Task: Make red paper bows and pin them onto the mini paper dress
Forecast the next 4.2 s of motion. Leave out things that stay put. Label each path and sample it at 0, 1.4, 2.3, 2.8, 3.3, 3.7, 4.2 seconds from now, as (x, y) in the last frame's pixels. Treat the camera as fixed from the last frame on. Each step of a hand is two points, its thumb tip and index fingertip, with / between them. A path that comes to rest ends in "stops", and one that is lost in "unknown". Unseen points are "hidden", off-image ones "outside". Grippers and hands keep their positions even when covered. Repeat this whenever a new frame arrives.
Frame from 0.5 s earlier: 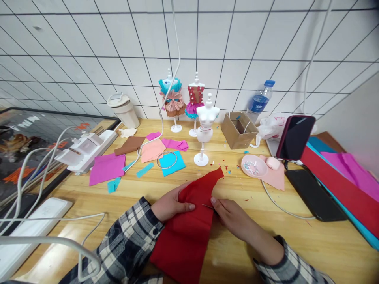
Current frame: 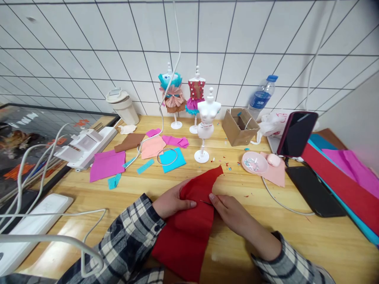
right hand: (210, 195)/(208, 212) (209, 194)/(216, 212) (207, 197)/(210, 203) (205, 198)/(210, 207) (204, 199)/(200, 196) (208, 197)/(204, 189) (206, 196)/(201, 191)

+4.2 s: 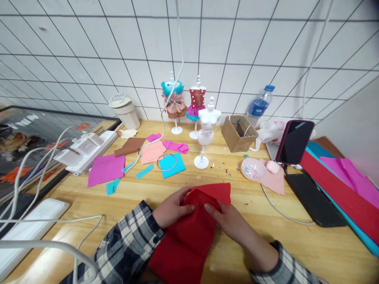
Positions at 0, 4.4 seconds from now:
large red paper sheet: (187, 235) (186, 225)
left hand: (199, 207)/(202, 190) (194, 203)/(197, 180)

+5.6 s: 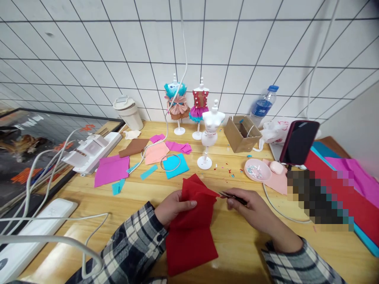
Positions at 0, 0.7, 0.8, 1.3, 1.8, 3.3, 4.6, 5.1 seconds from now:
large red paper sheet: (191, 227) (193, 233) (194, 233) (194, 234) (194, 236) (195, 233) (196, 237) (196, 236)
black thread snips: (233, 197) (210, 203) (210, 202) (206, 206) (205, 209) (202, 204) (198, 207) (196, 208)
left hand: (197, 204)/(202, 196) (201, 204)/(202, 192) (202, 205)/(204, 193) (195, 205)/(201, 202) (198, 213)/(205, 202) (202, 212)/(207, 197) (204, 215)/(209, 200) (205, 215)/(210, 202)
right hand: (227, 200)/(222, 199) (216, 197)/(218, 206) (215, 197)/(217, 207) (212, 200)/(214, 210) (210, 200)/(214, 212) (207, 194)/(212, 203) (201, 197)/(206, 205) (201, 198)/(204, 206)

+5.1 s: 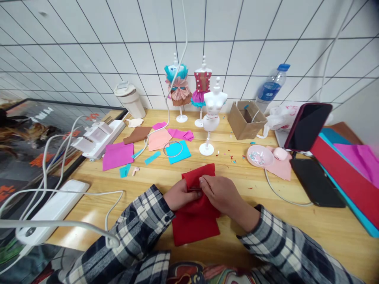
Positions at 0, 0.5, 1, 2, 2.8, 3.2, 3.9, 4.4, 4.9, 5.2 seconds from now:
large red paper sheet: (196, 213) (196, 213) (196, 213) (217, 218) stops
small red paper piece: hidden hidden hidden (170, 174) (161, 164) stops
black thread snips: (197, 189) (198, 189) (197, 190) (207, 174) (213, 169) stops
pink earbud case: (281, 154) (281, 154) (281, 154) (281, 154) (277, 151) (279, 154) (202, 179) (159, 162) (160, 152) (209, 191)
pink earbud: (136, 170) (136, 170) (136, 170) hidden (188, 168) (200, 172) (221, 180) stops
pink dish of pins: (260, 156) (260, 156) (260, 156) (260, 156) (260, 156) (260, 156) (240, 174) (239, 158) (250, 158) (250, 158)
left hand: (205, 195)/(210, 184) (205, 196)/(210, 185) (206, 197)/(210, 186) (156, 178)/(156, 176) (191, 170)/(188, 168) (223, 187)/(227, 178) (200, 170)/(208, 176) (163, 174)/(165, 161) (168, 156)/(163, 148) (218, 202)/(211, 171)
right hand: (201, 180)/(204, 188) (202, 181)/(205, 189) (201, 182)/(205, 190) (212, 171)/(209, 170) (278, 156)/(283, 147) (274, 159)/(281, 151) (230, 186)/(232, 168) (233, 166)/(228, 158) (222, 174)/(218, 171) (212, 182)/(215, 189)

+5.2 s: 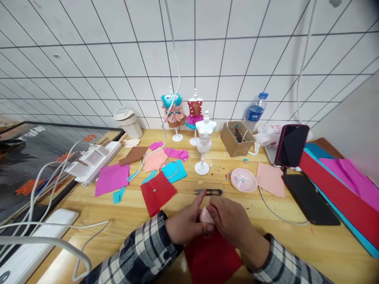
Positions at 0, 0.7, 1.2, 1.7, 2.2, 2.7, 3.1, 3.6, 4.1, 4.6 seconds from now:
pink earbud case: (207, 216) (203, 210) (203, 213) (202, 216) (202, 205) (254, 179) (270, 174) stops
left hand: (216, 228)/(208, 192) (208, 219)/(206, 197) (208, 224)/(208, 204) (211, 225)/(212, 204) (208, 214)/(208, 201) (193, 211)/(193, 193) (150, 192)/(152, 192) (158, 189)/(159, 188) (165, 188)/(164, 189) (191, 204)/(190, 203)
right hand: (209, 206)/(213, 213) (225, 204)/(222, 204) (211, 217)/(207, 212) (207, 217)/(199, 216) (213, 221)/(202, 213) (243, 195)/(240, 179) (270, 176)/(274, 167) (247, 162)/(242, 161) (230, 170)/(229, 172) (250, 174)/(246, 169)

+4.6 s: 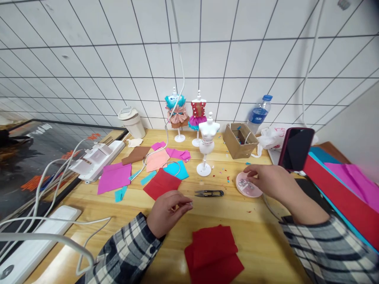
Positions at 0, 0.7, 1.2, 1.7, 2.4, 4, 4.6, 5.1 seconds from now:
bare white mini mannequin: (207, 144) (207, 144) (207, 144) (207, 144) (207, 144) (191, 151) stops
left hand: (192, 205)/(191, 204) (212, 202)/(213, 192) (181, 160)/(182, 159) (190, 160)/(191, 162) (226, 212)/(223, 210) (196, 171)/(197, 172) stops
right hand: (253, 177)/(248, 172) (250, 190)/(246, 182) (219, 210)/(213, 203) (194, 202)/(188, 197) unknown

